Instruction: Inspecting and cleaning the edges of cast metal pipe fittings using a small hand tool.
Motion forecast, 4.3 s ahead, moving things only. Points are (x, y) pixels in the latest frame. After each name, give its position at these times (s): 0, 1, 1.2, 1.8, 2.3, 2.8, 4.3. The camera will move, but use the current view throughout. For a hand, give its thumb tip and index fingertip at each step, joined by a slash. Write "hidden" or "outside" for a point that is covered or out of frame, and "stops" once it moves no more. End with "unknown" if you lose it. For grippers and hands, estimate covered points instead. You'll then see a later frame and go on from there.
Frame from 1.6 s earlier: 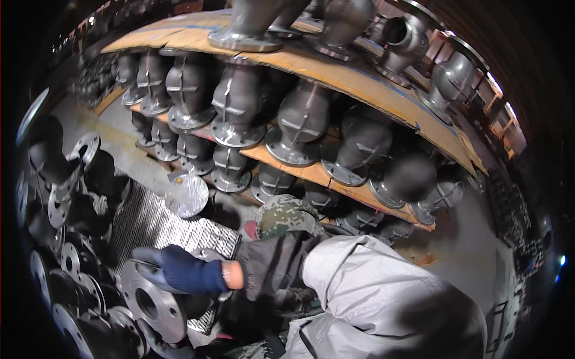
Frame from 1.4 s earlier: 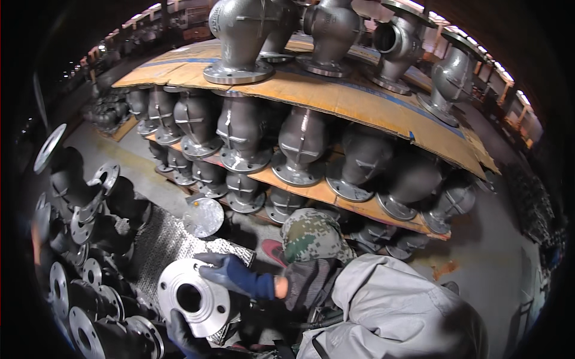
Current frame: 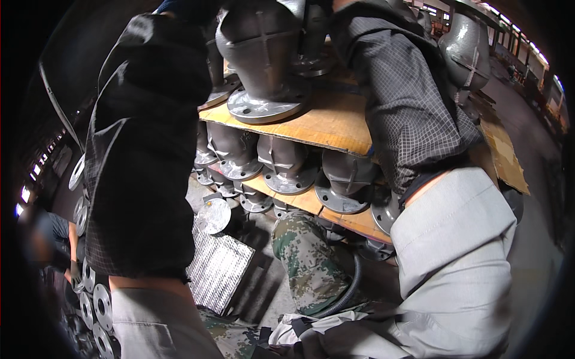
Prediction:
gray flanged cast pipe fitting: (262, 56) (224, 82) (224, 82) (224, 82) hidden hidden hidden
gray flanged cast pipe fitting: (104, 307) (104, 307) (104, 307) (134, 310) (178, 298) (182, 292) (185, 279)
thin flat metal scraping tool: hidden hidden (185, 240) hidden hidden (190, 242) (190, 230)
left hand: outside (141, 286)/(134, 286) (110, 302)/(94, 301) (149, 307)/(134, 299) (189, 301)/(178, 278) (186, 299)/(182, 287) (166, 279)/(165, 274)
right hand: outside (164, 236)/(174, 244) (180, 248)/(190, 260) (191, 252)/(198, 261) (204, 235)/(210, 247) (188, 254)/(197, 264) (186, 241)/(192, 245)

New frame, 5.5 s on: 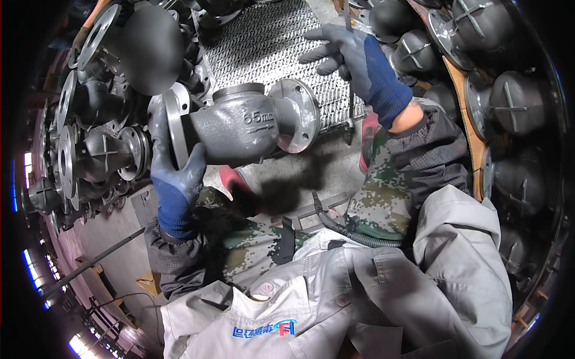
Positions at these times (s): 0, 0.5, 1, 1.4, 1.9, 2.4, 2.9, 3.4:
gray flanged cast pipe fitting: (241, 124) (229, 133) (231, 132) (228, 128) (239, 102) (235, 128) (234, 121) (235, 130)
thin flat metal scraping tool: (348, 31) (348, 167) (339, 161) (333, 156) (326, 152) (328, 114) (343, 164) (336, 136)
left hand: (197, 147)/(164, 105) (180, 164)/(162, 143) (181, 171)/(176, 162) (176, 160)/(179, 152) (192, 126)/(167, 90) (150, 142)/(156, 124) (144, 130)/(164, 118) (159, 138)/(162, 116)
right hand: (333, 28)/(306, 37) (304, 116)/(301, 122) (304, 119)/(297, 114) (308, 115)/(300, 103) (322, 89)/(313, 96) (310, 82)/(300, 87) (309, 105)/(303, 115) (320, 101)/(317, 110)

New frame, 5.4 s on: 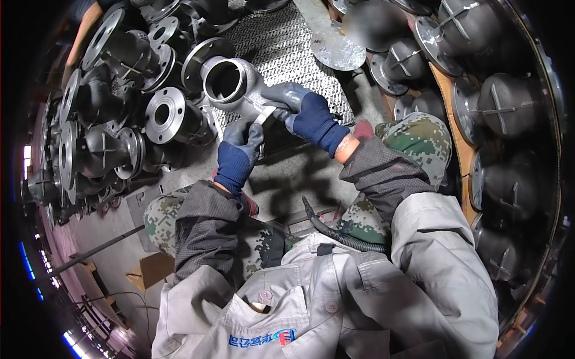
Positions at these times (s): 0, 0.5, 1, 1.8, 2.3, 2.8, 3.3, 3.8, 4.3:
gray flanged cast pipe fitting: (235, 92) (262, 75) (266, 111) (229, 147) (242, 108) (219, 130) (220, 143) (227, 114) (220, 133)
thin flat metal scraping tool: hidden hidden hidden (312, 160) (309, 159) (307, 169) (315, 186) (303, 164) (311, 175)
left hand: (261, 124)/(257, 116) (193, 32)/(199, 30) (195, 94)/(219, 94) (151, 167)/(131, 140) (225, 148)/(195, 88) (186, 173)/(161, 146) (176, 181)/(165, 161) (182, 130)/(158, 97) (181, 164)/(158, 136)
right hand: (278, 108)/(272, 91) (295, 112)/(303, 103) (336, 104)/(327, 106) (309, 90)/(297, 100) (318, 90)/(309, 97) (292, 112)/(289, 123) (296, 131)/(294, 148) (307, 98)/(299, 105) (295, 113)/(290, 121)

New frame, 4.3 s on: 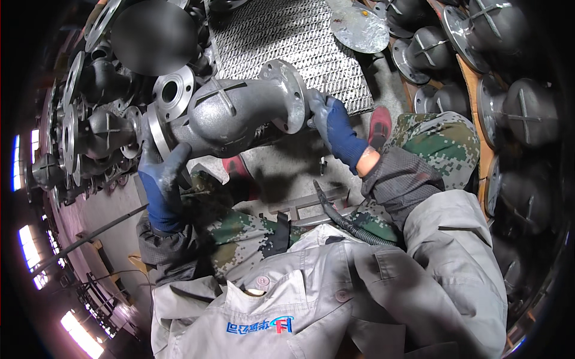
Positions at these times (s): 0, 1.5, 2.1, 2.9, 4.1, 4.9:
gray flanged cast pipe fitting: (226, 113) (224, 101) (227, 155) (235, 86) (355, 216) hidden
thin flat metal scraping tool: (323, 160) hidden (349, 60) (350, 55) hidden hidden
left hand: (183, 146)/(160, 116) (135, 133)/(145, 107) (213, 76)/(215, 54) (244, 90)/(229, 62) (247, 122)/(251, 122) unknown
right hand: (308, 93)/(303, 101) (304, 88)/(288, 93) (310, 71)/(309, 53) (328, 74)/(317, 63) (341, 119)/(333, 99) unknown

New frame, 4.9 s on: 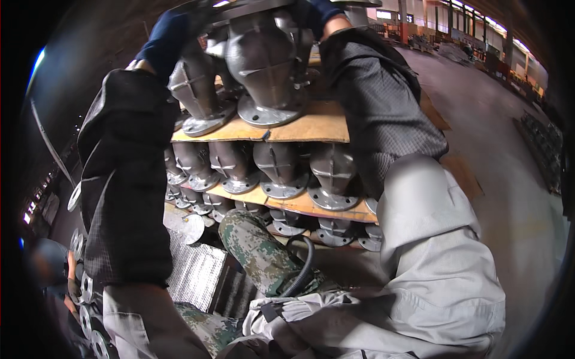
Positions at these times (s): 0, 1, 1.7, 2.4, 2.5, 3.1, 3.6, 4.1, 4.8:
gray flanged cast pipe fitting: (264, 63) (121, 163) hidden hidden hidden hidden hidden hidden hidden
gray flanged cast pipe fitting: (101, 282) (101, 282) (107, 290) (145, 246) (143, 249) (147, 282) (144, 286) (159, 274) (157, 283)
thin flat metal scraping tool: hidden (165, 224) (166, 230) (178, 221) (176, 222) (162, 246) (152, 248) (163, 233) (150, 245)
left hand: (214, 7)/(217, 8) (180, 249)/(178, 246) (95, 275)/(85, 271) (157, 256)/(148, 249) (159, 263)/(148, 254) (162, 289)/(142, 269) (132, 302)/(127, 297) (152, 286)/(145, 280) (144, 296)/(154, 291)
right hand: outside (127, 142)/(109, 150) (165, 241)/(171, 256) (173, 230)/(178, 243) (171, 229)/(176, 242) (160, 251)/(164, 254) (149, 254)/(154, 266) (166, 249)/(168, 254) (147, 259)/(150, 264)

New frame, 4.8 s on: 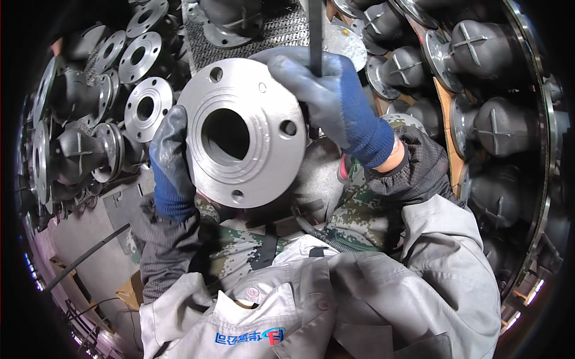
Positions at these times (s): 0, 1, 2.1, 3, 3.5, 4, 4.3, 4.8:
gray flanged cast pipe fitting: (244, 135) (227, 149) (232, 144) (246, 131) (234, 161) (237, 138) (228, 138) (211, 141)
thin flat metal scraping tool: (315, 45) hidden hidden hidden (303, 109) (301, 116) hidden hidden
left hand: (174, 108)/(202, 103) (178, 190)/(159, 161) (151, 166)/(146, 141) (180, 165)/(146, 124) (155, 179)/(147, 154) (164, 155)/(141, 117) (166, 160)/(137, 127) (151, 160)/(139, 134)
right hand: (273, 65)/(262, 70) (308, 130)/(303, 131) (289, 119)/(286, 119) (292, 106)/(283, 115) (289, 106)/(284, 119) (286, 101)/(279, 106) (282, 106)/(276, 114) (291, 159)/(289, 157)

